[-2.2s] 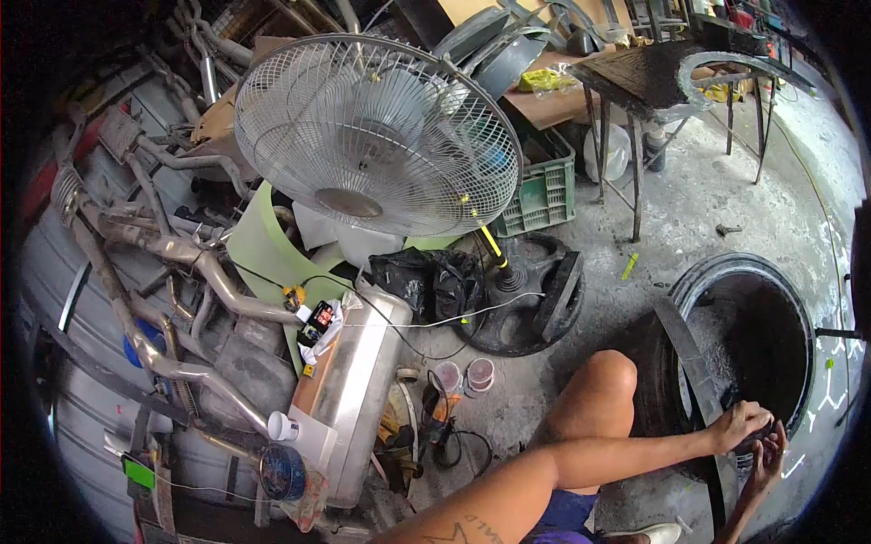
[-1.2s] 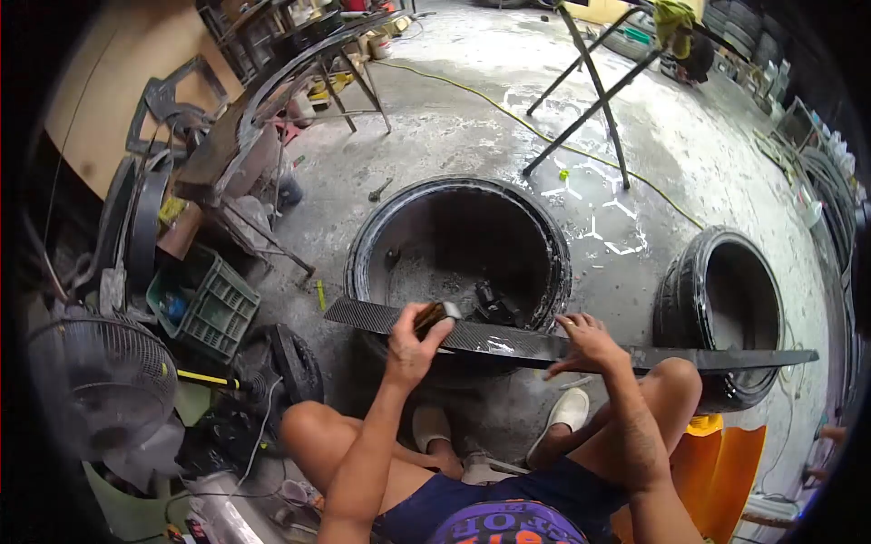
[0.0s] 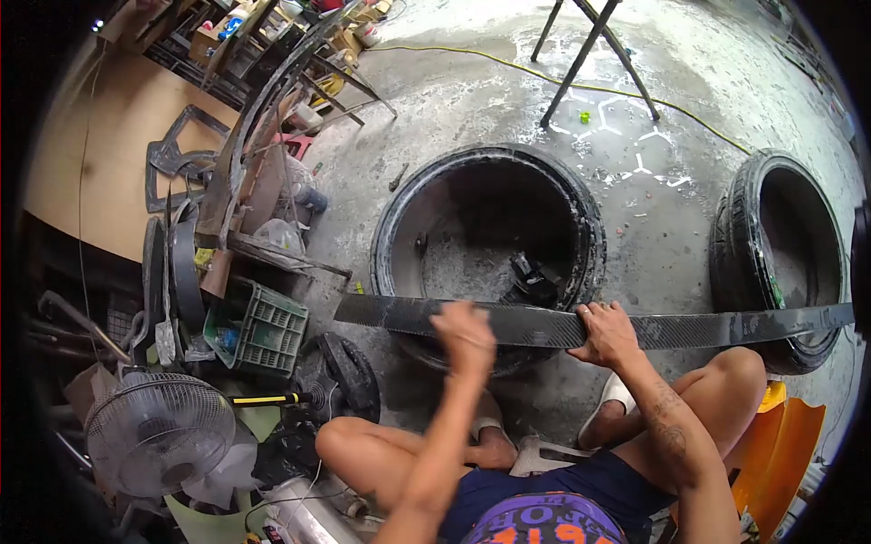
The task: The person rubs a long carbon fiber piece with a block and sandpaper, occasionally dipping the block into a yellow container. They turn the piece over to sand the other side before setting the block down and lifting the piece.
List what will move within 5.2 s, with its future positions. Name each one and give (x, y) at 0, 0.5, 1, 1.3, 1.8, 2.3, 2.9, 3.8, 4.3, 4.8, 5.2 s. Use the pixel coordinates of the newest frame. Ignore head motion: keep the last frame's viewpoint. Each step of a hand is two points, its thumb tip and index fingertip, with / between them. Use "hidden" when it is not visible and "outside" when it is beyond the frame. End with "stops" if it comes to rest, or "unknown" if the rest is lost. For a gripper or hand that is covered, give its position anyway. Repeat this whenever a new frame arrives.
long carbon fiber strip: (599, 330) (586, 331) (582, 330) (581, 330) (581, 329) (578, 332) (575, 330) (552, 328) (552, 327) (558, 332) (559, 335)
sanding block with sandpaper: (460, 321) (478, 322) (442, 318) (459, 324) (405, 313) (421, 323) (412, 315) (360, 315) (425, 316) (466, 314) (469, 320)
left hand: (482, 314)/(473, 307) (479, 317)/(469, 310) (456, 312)/(447, 304) (462, 319)/(454, 311) (427, 310)/(418, 302) (444, 315)/(428, 307) (427, 308)/(420, 304) (380, 304)/(374, 302) (435, 308)/(428, 303) (469, 310)/(463, 301) (478, 314)/(472, 307)
right hand: (569, 352)/(581, 311) (572, 353)/(579, 311) (572, 354)/(579, 311) (573, 353)/(579, 311) (571, 355)/(580, 309) (513, 358)/(534, 304) (524, 360)/(534, 310) stops

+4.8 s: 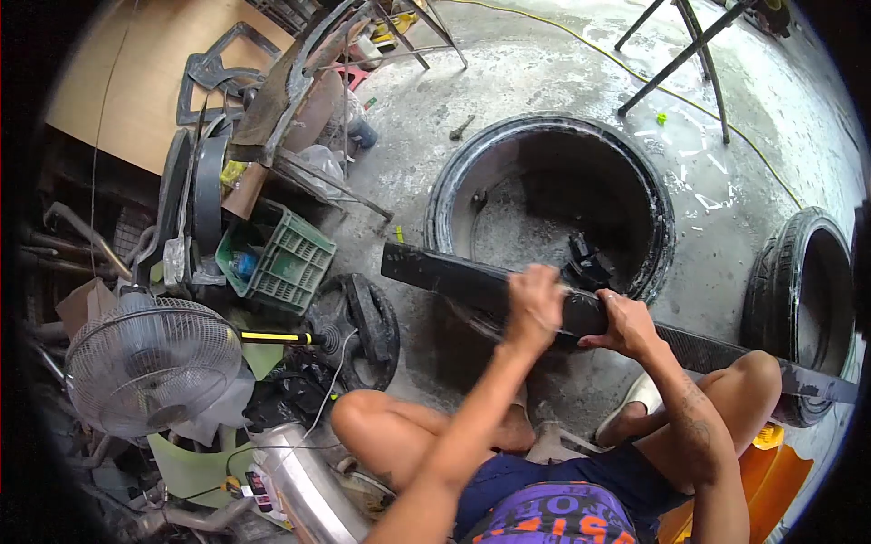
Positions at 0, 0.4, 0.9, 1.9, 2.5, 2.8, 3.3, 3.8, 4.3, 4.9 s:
sanding block with sandpaper: (540, 284) (544, 291) (463, 282) (532, 300) (491, 285) (479, 278) (549, 295) (462, 260) (375, 247) (382, 292)
left hand: (544, 280)/(539, 270) (554, 287)/(549, 279) (492, 279)/(487, 272) (550, 300)/(545, 291) (498, 279)/(490, 272) (502, 278)/(494, 271) (555, 292)/(551, 281) (479, 258)/(472, 254) (394, 240)/(387, 239) (404, 299)/(397, 251)
right hand: (585, 344)/(600, 294) (585, 344)/(599, 295) (583, 347)/(595, 308) (597, 340)/(601, 309) stops

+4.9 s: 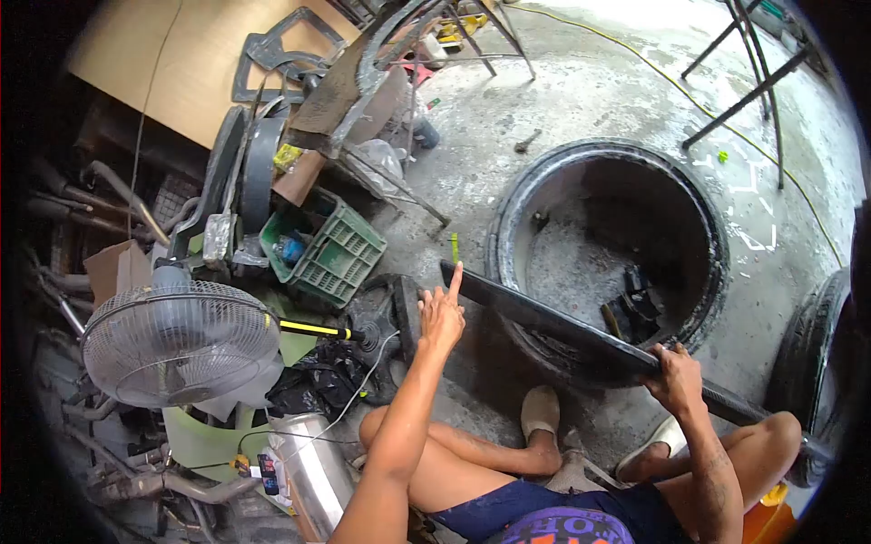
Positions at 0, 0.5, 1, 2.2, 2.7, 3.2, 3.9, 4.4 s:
long carbon fiber strip: (660, 370) (668, 374) (673, 377) (705, 393) (712, 394) (713, 383) (697, 374) (689, 368)
sanding block with sandpaper: (437, 302) (481, 287) (609, 328) (640, 346) (678, 360) (631, 326) (650, 337) (563, 287)
left hand: (458, 312)/(458, 263) (510, 286)/(497, 272) (621, 330)/(617, 319) (660, 351)/(658, 340) (677, 358)/(676, 342) (644, 325)/(640, 314) (655, 338)/(654, 325) (583, 289)/(577, 281)
right hand: (643, 380)/(651, 355) (641, 379)/(650, 354) (640, 379)/(652, 350) (673, 401)/(689, 381) (689, 408)/(716, 390) (689, 402)/(708, 373) stops

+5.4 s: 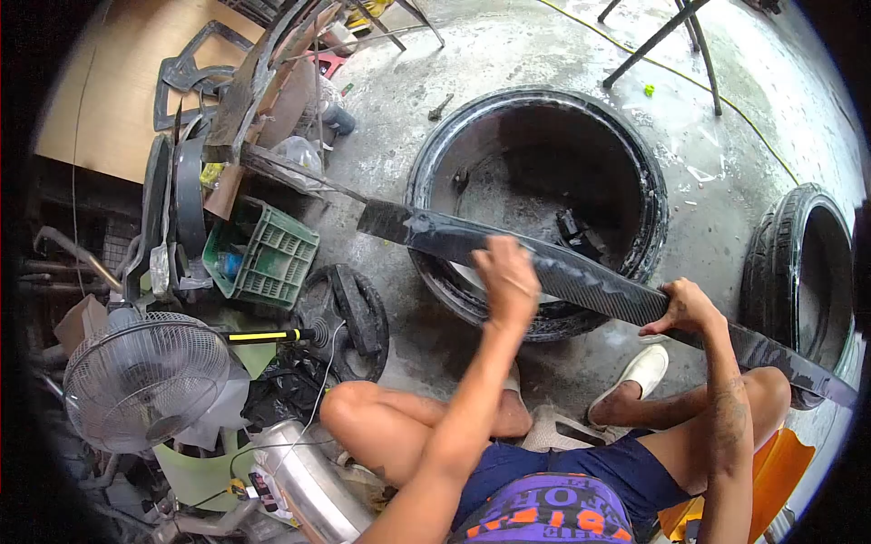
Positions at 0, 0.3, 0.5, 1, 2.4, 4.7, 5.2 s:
long carbon fiber strip: (629, 301) (626, 302) (625, 300) (636, 303) (720, 334) hidden hidden
sanding block with sandpaper: (505, 254) (435, 229) (499, 249) (482, 232) (485, 240) hidden hidden
left hand: (516, 252)/(505, 244) (460, 224)/(453, 221) (512, 245)/(504, 240) (516, 235)/(509, 232) (497, 236)/(485, 227) unknown
right hand: (644, 335)/(663, 307) (644, 335)/(666, 305) (644, 333)/(665, 305) (643, 333)/(664, 303) (703, 362)/(725, 324) unknown

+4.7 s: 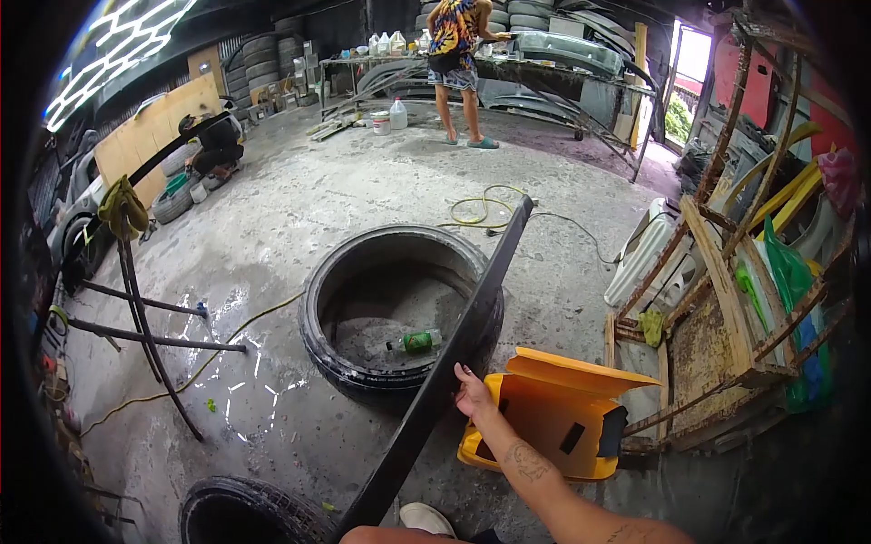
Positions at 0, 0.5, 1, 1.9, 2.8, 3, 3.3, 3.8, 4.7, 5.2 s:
long carbon fiber strip: hidden hidden (442, 404) (333, 540) (338, 534) (336, 533) (337, 532) (338, 530) outside (334, 535)
sanding block with sandpaper: hidden hidden hidden outside (343, 541) outside outside outside outside outside

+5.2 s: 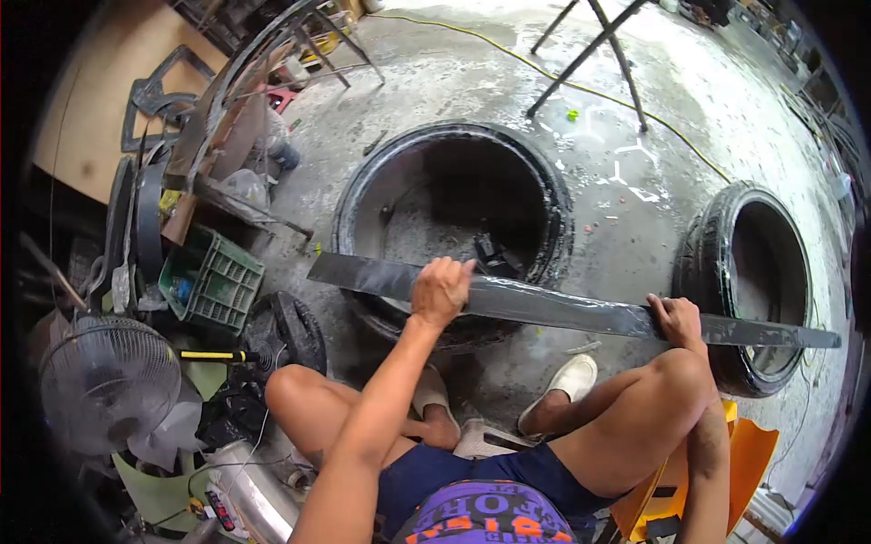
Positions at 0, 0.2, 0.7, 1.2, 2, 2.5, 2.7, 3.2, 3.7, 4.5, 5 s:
long carbon fiber strip: (578, 314) (585, 318) (583, 319) (592, 289) (549, 272) stops
sanding block with sandpaper: (446, 277) (554, 288) (573, 289) (440, 285) (454, 282) stops
left hand: (484, 267)/(469, 282) (577, 283)/(565, 291) (588, 280)/(576, 288) (380, 326)/(359, 307) (395, 475)/(408, 470) (413, 481)/(412, 471) (390, 493)/(397, 481) (402, 494)/(410, 488) (429, 498)/(429, 498) (403, 506)/(419, 504) (250, 477)/(232, 486)
right hand: (650, 299)/(662, 314) (654, 294)/(663, 316) (657, 294)/(664, 314) (664, 292)/(660, 280) (594, 295)/(590, 284) (588, 290)/(584, 280) (586, 291)/(582, 282) (582, 289)/(579, 281) (601, 242)/(597, 237) (576, 203)/(583, 211) (612, 220)/(618, 226)

